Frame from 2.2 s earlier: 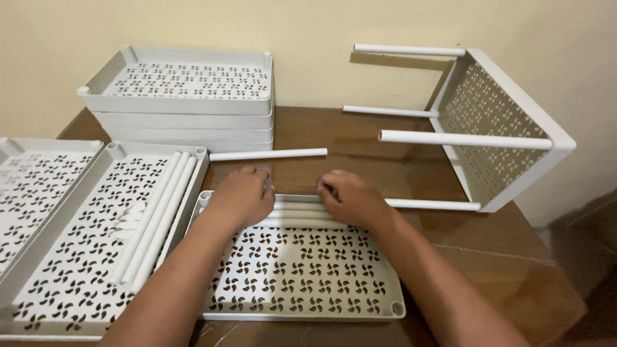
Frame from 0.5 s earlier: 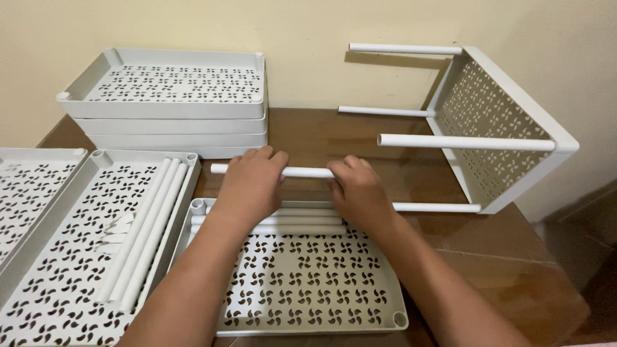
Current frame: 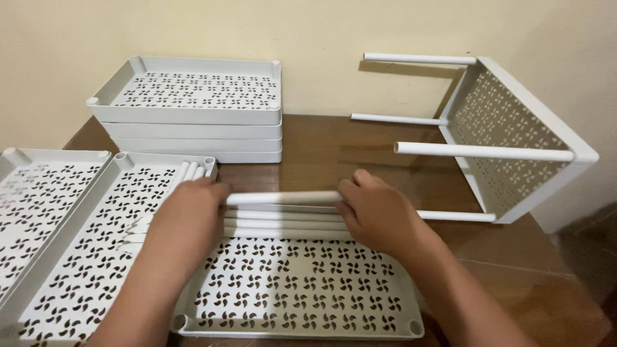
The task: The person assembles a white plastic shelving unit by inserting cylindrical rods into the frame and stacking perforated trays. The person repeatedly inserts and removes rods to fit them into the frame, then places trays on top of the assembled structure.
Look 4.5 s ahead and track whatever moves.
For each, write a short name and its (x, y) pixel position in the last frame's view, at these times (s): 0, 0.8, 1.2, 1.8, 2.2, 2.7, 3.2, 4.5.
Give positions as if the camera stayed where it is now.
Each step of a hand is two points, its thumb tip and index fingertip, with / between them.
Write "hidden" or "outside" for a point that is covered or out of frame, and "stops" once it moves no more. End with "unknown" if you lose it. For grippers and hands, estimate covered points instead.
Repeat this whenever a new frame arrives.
white perforated tray: (301, 274) (301, 274) (301, 274) (301, 274) (304, 275) (300, 284) (298, 280) (277, 260)
white plastic rod: (284, 198) (281, 245) (284, 245) (278, 244) stops
left hand: (224, 219)/(229, 201) (223, 242)/(231, 236) (214, 242)/(227, 232) (213, 241)/(220, 207) (206, 243)/(208, 213) (201, 240)/(204, 234) (193, 247)/(196, 241) (235, 251)/(227, 226)
right hand: (341, 205)/(346, 200) (341, 255)/(337, 238) (349, 251)/(352, 234) (342, 253)/(353, 238) (330, 231)/(340, 211) (354, 222)/(348, 223) (358, 223)/(353, 225) (339, 272)/(333, 240)

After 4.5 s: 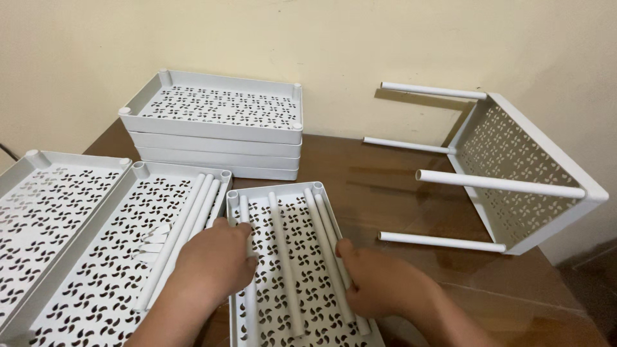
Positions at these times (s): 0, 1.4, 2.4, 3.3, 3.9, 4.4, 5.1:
white perforated tray: (292, 275) (282, 270) stops
white plastic rod: (249, 265) (234, 259) (236, 258) (234, 251) (230, 260) (224, 259) (224, 261)
white plastic rod: (285, 260) (250, 258) (246, 260) (243, 254) (241, 260) (235, 260) (237, 255)
white plastic rod: (328, 253) (328, 253) (263, 252) (253, 254) (251, 260) (246, 259) (248, 253)
white plastic rod: (340, 260) (340, 260) (272, 253) (263, 253) (261, 260) (257, 259) (259, 253)
left hand: (252, 263)/(244, 238) (250, 264)/(246, 236) (259, 277)/(274, 244) (264, 322)/(267, 251) (267, 317)/(265, 258) (265, 334)/(256, 252) (251, 345)/(262, 233)
right hand: (352, 291)/(346, 259) (315, 295)/(309, 254) (318, 290)/(298, 268) (315, 299)/(286, 284) (312, 295)/(291, 280) stops

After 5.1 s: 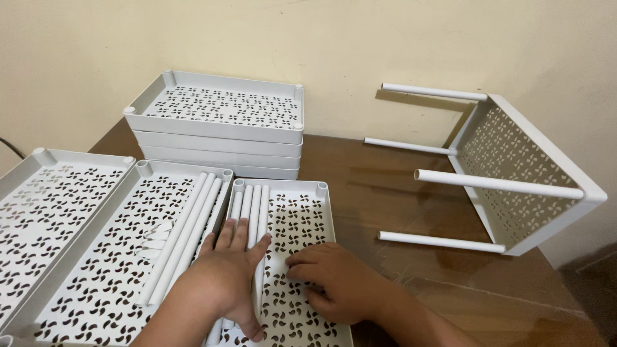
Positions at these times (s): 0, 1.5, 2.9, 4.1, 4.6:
white perforated tray: (280, 268) (273, 260) (289, 244) stops
white plastic rod: (226, 260) (229, 229) stops
white plastic rod: (238, 254) (240, 229) stops
white plastic rod: (250, 253) (248, 229) stops
white plastic rod: (260, 253) (258, 232) stops
left hand: (252, 343)/(263, 233) (260, 284)/(256, 229) (323, 270)/(317, 242) (534, 206)/(520, 188) (539, 200)/(499, 189)
right hand: (310, 294)/(290, 280) (328, 258)/(326, 237) (374, 235)/(371, 237) (554, 180)/(546, 161) (532, 166)/(521, 153)

